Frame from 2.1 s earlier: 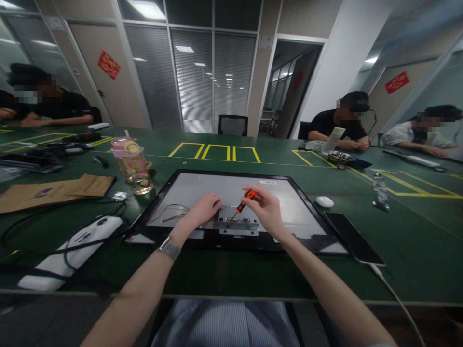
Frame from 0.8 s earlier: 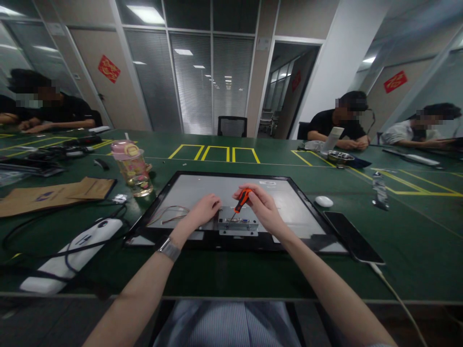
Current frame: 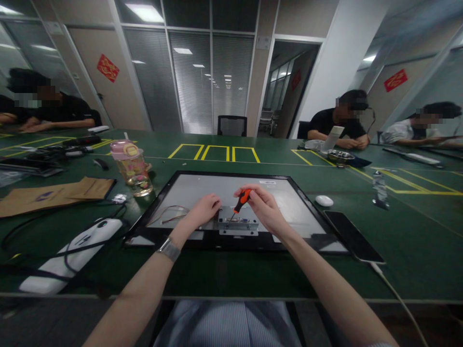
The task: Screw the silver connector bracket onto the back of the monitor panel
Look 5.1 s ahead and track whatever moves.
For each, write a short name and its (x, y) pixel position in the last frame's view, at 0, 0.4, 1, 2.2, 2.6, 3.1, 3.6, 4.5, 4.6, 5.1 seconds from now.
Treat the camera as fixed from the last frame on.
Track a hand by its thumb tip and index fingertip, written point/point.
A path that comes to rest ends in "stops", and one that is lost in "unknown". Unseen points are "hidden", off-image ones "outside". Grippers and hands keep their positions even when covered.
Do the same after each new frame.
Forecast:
right hand: (250, 192)/(242, 188) (243, 200)/(241, 195) (252, 193)/(243, 183) (249, 195)/(242, 195) (252, 191)/(244, 190) (248, 196)/(243, 198) (245, 200)/(242, 191) (247, 195)/(242, 186) (249, 193)/(244, 187) (247, 197)/(242, 186)

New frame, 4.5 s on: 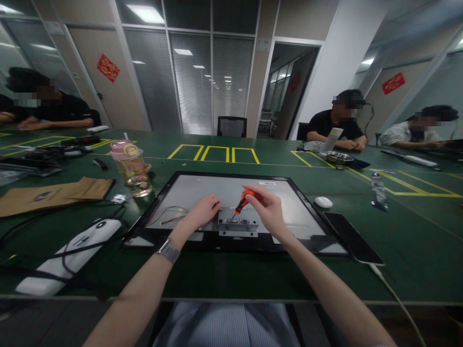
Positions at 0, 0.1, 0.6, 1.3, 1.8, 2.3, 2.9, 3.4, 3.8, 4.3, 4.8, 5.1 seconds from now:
orange and black screwdriver: (241, 205) (243, 204) (242, 206) (247, 197) (256, 199) (257, 200) stops
right hand: (247, 196)/(242, 187) (249, 194)/(244, 188) (247, 198)/(242, 186) (251, 194)/(256, 174) (253, 192)/(257, 181) (255, 194)/(257, 183) (267, 181)/(262, 185) (265, 183)/(262, 192) (265, 184)/(261, 193) (262, 187)/(257, 193) (262, 186)/(256, 187) (264, 183)/(254, 187)

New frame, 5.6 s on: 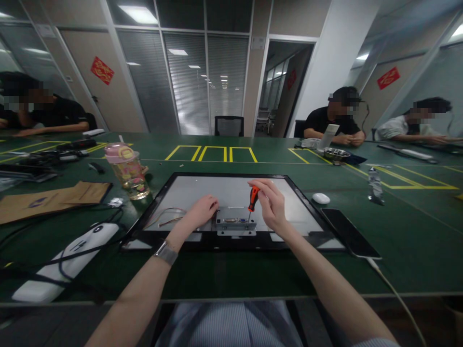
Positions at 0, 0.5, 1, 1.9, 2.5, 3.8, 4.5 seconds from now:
right hand: (260, 192)/(248, 184) (260, 191)/(250, 185) (257, 191)/(250, 182) (254, 188)/(251, 185) (261, 181)/(254, 187) (251, 195)/(247, 189) (256, 192)/(249, 185)

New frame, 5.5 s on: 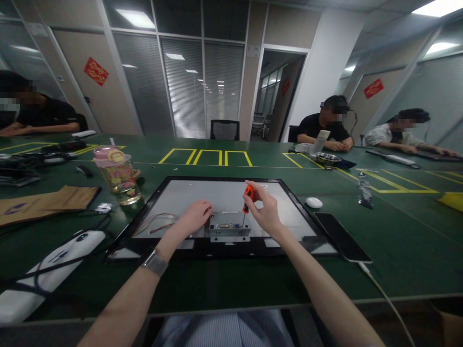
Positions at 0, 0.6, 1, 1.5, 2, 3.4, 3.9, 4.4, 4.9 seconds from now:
right hand: (246, 197)/(245, 184) (244, 196)/(248, 184) (244, 202)/(245, 188) (246, 205)/(245, 186) stops

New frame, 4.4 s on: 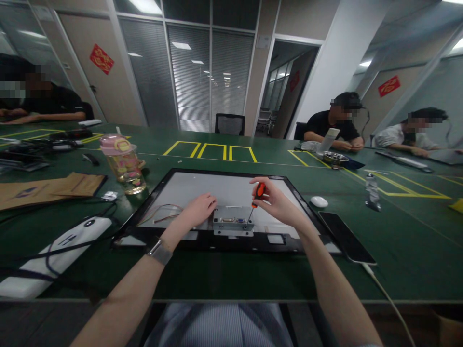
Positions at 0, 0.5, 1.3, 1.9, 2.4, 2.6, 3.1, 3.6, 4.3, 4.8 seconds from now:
orange and black screwdriver: (255, 201) (255, 200) (255, 200) (256, 200) (254, 200) (253, 201) (253, 199) (238, 203) stops
right hand: (255, 201)/(251, 184) (253, 202)/(251, 182) (256, 202)/(253, 185) (256, 203)/(254, 185) (255, 203)/(252, 184) (253, 204)/(250, 186) (254, 196)/(255, 179) (240, 200)/(245, 185) (237, 204)/(237, 189) (245, 196)/(241, 190)

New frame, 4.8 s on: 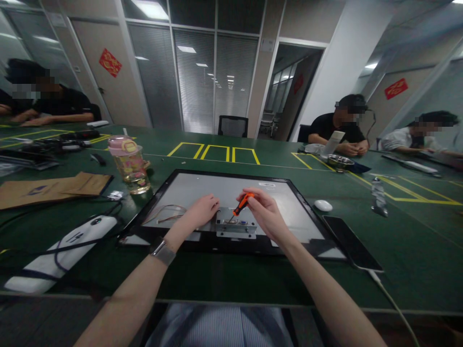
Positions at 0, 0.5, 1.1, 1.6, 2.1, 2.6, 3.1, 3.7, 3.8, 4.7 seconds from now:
right hand: (249, 198)/(245, 192) (252, 194)/(246, 187) (252, 194)/(247, 189) (248, 194)/(240, 187) (245, 190)/(238, 185) (246, 199)/(241, 192) (251, 193)/(243, 187) (247, 200)/(240, 197) (248, 197)/(241, 192) (248, 196)/(240, 185)

